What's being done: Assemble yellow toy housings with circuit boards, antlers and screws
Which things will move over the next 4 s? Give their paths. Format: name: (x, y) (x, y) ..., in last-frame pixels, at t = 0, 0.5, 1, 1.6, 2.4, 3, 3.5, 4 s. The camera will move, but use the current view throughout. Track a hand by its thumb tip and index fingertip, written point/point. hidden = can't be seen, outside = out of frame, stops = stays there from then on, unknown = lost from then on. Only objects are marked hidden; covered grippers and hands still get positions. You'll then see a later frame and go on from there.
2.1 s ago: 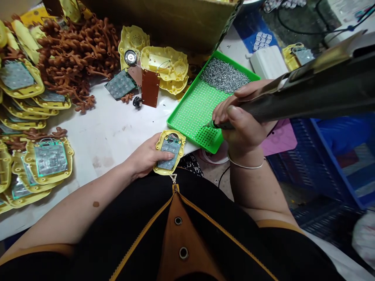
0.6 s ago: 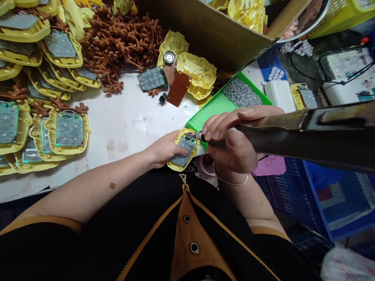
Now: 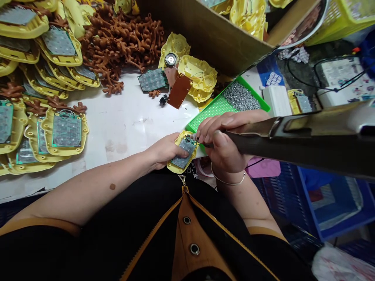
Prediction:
electric screwdriver: (281, 138) (322, 141) (327, 137) (320, 147) (277, 161) (269, 159) (308, 161) hidden
yellow housing with circuit board: (183, 152) (183, 151) (184, 150) (173, 142) (171, 140) (171, 140) (169, 142) (137, 138)
left hand: (189, 158)/(192, 143) (191, 157)/(191, 143) (194, 156)/(190, 142) (184, 146)/(178, 131) (181, 144)/(176, 129) (180, 145)/(176, 129) (177, 145)/(174, 131) (143, 141)/(139, 123)
right hand: (209, 136)/(221, 128) (271, 132)/(276, 127) (264, 125)/(280, 116) (294, 135)/(285, 129) (209, 166)/(222, 150) (198, 164)/(204, 156) (259, 164)/(279, 137) unknown

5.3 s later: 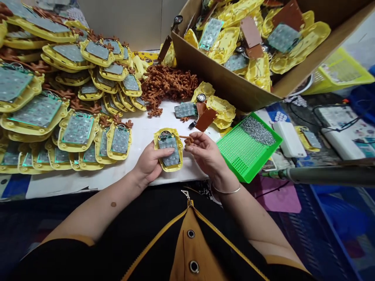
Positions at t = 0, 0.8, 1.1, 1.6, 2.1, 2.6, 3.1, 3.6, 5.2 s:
yellow housing with circuit board: (169, 150) (181, 174) (182, 175) (183, 174) (181, 175) (182, 176) (180, 177) (182, 174) (158, 145)
brown plastic antlers: (189, 140) (199, 152) (198, 155) (201, 154) (197, 158) (199, 162) (195, 162) (195, 156) (163, 118)
left hand: (178, 151)/(175, 140) (190, 179)/(190, 165) (191, 180)/(192, 167) (191, 179)/(192, 167) (190, 181)/(191, 170) (189, 184)/(191, 172) (189, 183)/(188, 171) (190, 179)/(190, 168) (166, 145)/(160, 130)
right hand: (185, 147)/(190, 137) (200, 147)/(195, 140) (198, 151)/(193, 145) (201, 149)/(195, 143) (197, 153)/(191, 147) (195, 156)/(189, 151) (191, 156)/(189, 156) (199, 155)/(193, 156) (178, 152)/(176, 147)

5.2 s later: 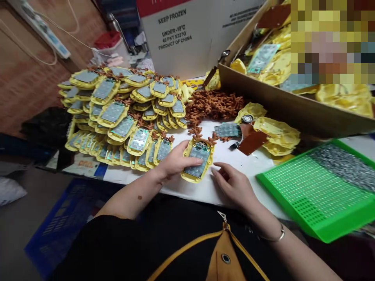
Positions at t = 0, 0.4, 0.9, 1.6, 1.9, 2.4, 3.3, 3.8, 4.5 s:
yellow housing with circuit board: (197, 160) hidden hidden (115, 107) (110, 104) stops
brown plastic antlers: (204, 137) hidden hidden hidden (122, 90) stops
yellow housing shell: (278, 130) (278, 130) (278, 130) (278, 130) (278, 130) (271, 124) (224, 160) (211, 153) (204, 156)
brown-backed circuit board: (253, 141) (253, 141) (253, 141) (253, 141) (253, 141) (253, 141) (233, 179) (224, 173) (210, 172)
right hand: (215, 170)/(213, 164) (215, 174)/(212, 169) (214, 173)/(210, 173) (214, 173)/(208, 172) (226, 164)/(219, 162) (262, 136)/(274, 117) (226, 164)/(205, 156) (250, 156)/(243, 132) (230, 166)/(235, 144)

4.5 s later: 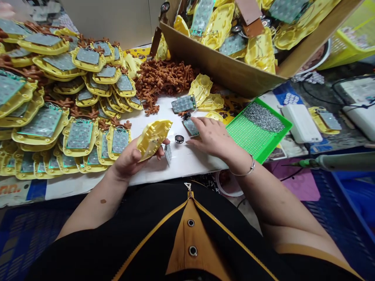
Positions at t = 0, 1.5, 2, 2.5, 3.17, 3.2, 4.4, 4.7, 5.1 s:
yellow housing shell: (154, 139) (143, 155) (152, 171) (173, 175) (199, 179) (202, 178) (201, 179) (176, 165) (168, 170)
brown-backed circuit board: (168, 154) (178, 169) (183, 186) (175, 192) (203, 209) (205, 209) (190, 185) (188, 181) (190, 190)
small round speaker: (179, 139) (170, 149) (173, 158) (209, 161) (203, 155) (206, 153) (194, 157) (167, 142) (173, 151)
left hand: (134, 152)/(163, 139) (96, 178)/(159, 127) (97, 198)/(165, 139) (151, 214)/(170, 149) (177, 184)/(203, 157) (182, 186)/(205, 155) (203, 175)/(199, 158) (186, 147)/(174, 137) (183, 153)/(176, 150)
right hand: (189, 141)/(190, 119) (171, 167)/(163, 141) (177, 173)/(164, 149) (206, 177)/(202, 154) (214, 170)/(214, 164) (217, 169)/(216, 164) (202, 165)/(201, 153) (184, 189)/(188, 138) (200, 215)/(182, 187)

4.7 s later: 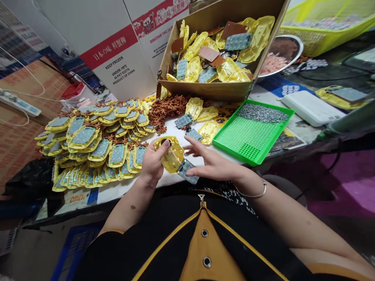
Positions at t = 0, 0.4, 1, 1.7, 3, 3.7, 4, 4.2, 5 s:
yellow housing shell: (169, 154) (174, 167) (182, 172) (184, 173) (186, 175) (186, 173) (183, 170) stops
brown-backed circuit board: (188, 172) (185, 173) (188, 144) (194, 145) (191, 150) (191, 162) (186, 171) stops
small round speaker: (166, 144) (174, 151) (183, 160) (184, 159) (187, 163) (184, 159) (183, 158) stops
left hand: (172, 141)/(170, 140) (183, 153)/(180, 153) (195, 165)/(188, 155) (190, 161)/(191, 161) (190, 168)/(190, 165) (189, 165)/(191, 162) (188, 163)/(188, 161) (187, 162)/(188, 160) (181, 165)/(186, 161)
right hand: (185, 177)/(180, 139) (192, 188)/(179, 171) (184, 139)/(193, 151) (192, 142)/(200, 154) (189, 150)/(190, 152) (196, 165)/(189, 162) (193, 175)/(187, 173) stops

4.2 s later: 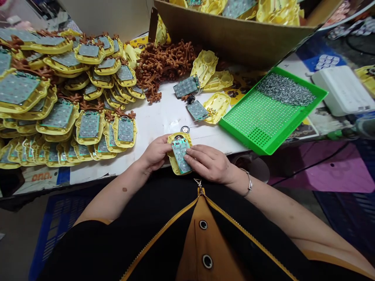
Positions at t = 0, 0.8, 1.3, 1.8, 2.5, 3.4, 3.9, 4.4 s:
electric screwdriver: (353, 139) (353, 139) (353, 139) (353, 139) (353, 139) (353, 139) outside outside
yellow housing shell: (179, 154) (177, 155) (178, 154) (178, 153) (177, 150) (179, 145) (179, 145) (213, 145)
brown-backed circuit board: (182, 155) (183, 154) (181, 155) (180, 155) (179, 152) (179, 147) (179, 146) (213, 147)
small round speaker: (179, 138) (178, 138) (177, 139) (176, 138) (177, 137) (179, 133) (180, 132) (219, 133)
left hand: (186, 146)/(186, 142) (178, 149)/(183, 143) (184, 144)/(183, 142) (183, 143)/(182, 141) (183, 153)/(183, 138) (189, 144)/(184, 133) (189, 144)/(184, 133) (228, 149)/(222, 137)
right hand: (190, 160)/(185, 159) (191, 160)/(181, 158) (187, 161)/(177, 156) (177, 170)/(175, 141) (174, 170)/(177, 139) (185, 156)/(181, 133) (183, 156)/(180, 134) outside

